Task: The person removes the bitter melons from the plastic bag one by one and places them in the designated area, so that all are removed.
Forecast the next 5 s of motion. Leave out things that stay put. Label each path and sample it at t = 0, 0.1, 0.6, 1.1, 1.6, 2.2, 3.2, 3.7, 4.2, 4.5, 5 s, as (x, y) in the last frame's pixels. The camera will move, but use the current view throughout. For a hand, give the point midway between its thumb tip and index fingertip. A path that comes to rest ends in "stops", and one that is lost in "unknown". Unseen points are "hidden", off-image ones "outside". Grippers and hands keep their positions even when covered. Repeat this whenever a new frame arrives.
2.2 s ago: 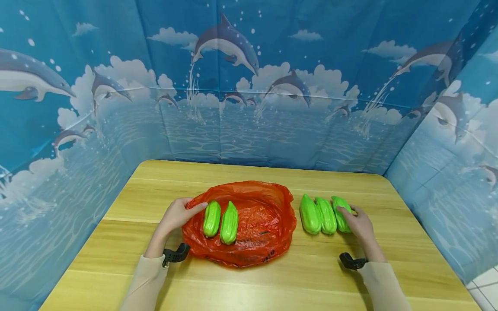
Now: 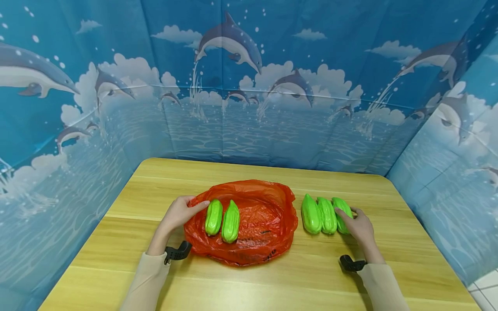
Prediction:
right hand: (353, 208) (353, 208) (354, 208) (355, 202) (351, 194) (337, 188) (311, 184) (299, 182) (285, 185) (277, 186) (266, 189)

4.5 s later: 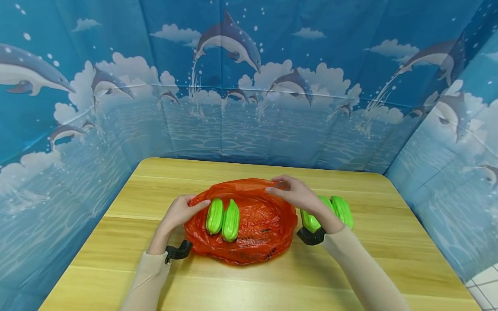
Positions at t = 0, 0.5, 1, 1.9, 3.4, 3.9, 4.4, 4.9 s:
right hand: (277, 185) (266, 187) (257, 192) (246, 197) (240, 210) unknown

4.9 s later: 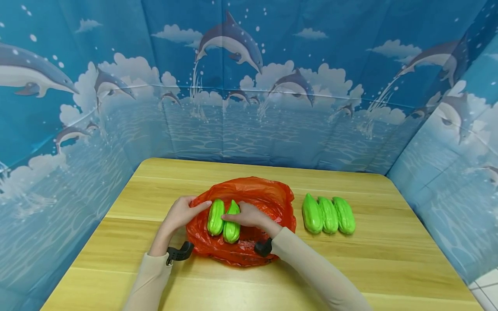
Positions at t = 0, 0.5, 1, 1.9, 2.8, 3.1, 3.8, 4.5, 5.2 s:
green bitter melon with pointed tip: (232, 222) (232, 222) (232, 222) (234, 220) (237, 217) (237, 215) (241, 209) (245, 205) (248, 201)
right hand: (237, 213) (237, 211) (238, 212) (241, 212) (243, 207) (243, 204) (246, 198) (249, 193) (252, 189)

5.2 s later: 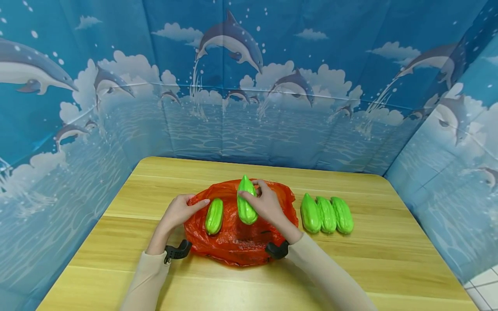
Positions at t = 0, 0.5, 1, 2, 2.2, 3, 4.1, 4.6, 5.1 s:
green bitter melon with pointed tip: (247, 200) (252, 197) (260, 195) (272, 192) (275, 191) (286, 187) (304, 185) (312, 186) (320, 188)
right hand: (252, 189) (257, 185) (265, 182) (280, 178) (282, 178) (292, 174) (311, 172) (320, 173) (330, 175)

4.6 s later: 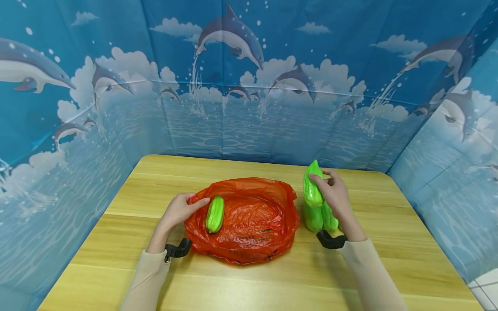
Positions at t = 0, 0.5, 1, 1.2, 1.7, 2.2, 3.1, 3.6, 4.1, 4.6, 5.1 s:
green bitter melon with pointed tip: (314, 184) (322, 186) (331, 187) (334, 188) (342, 191) (349, 193) (358, 200) (361, 203) (361, 206) stops
right hand: (322, 171) (332, 173) (341, 175) (344, 176) (353, 179) (358, 181) (367, 189) (371, 192) (371, 196) (370, 198) (368, 199)

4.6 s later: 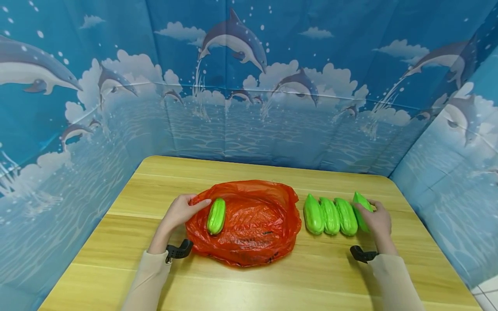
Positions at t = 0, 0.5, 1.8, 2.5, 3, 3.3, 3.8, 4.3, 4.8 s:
right hand: (372, 202) (370, 202) (370, 204) (374, 207) (382, 203) (379, 194) (366, 185) (355, 178) (344, 174)

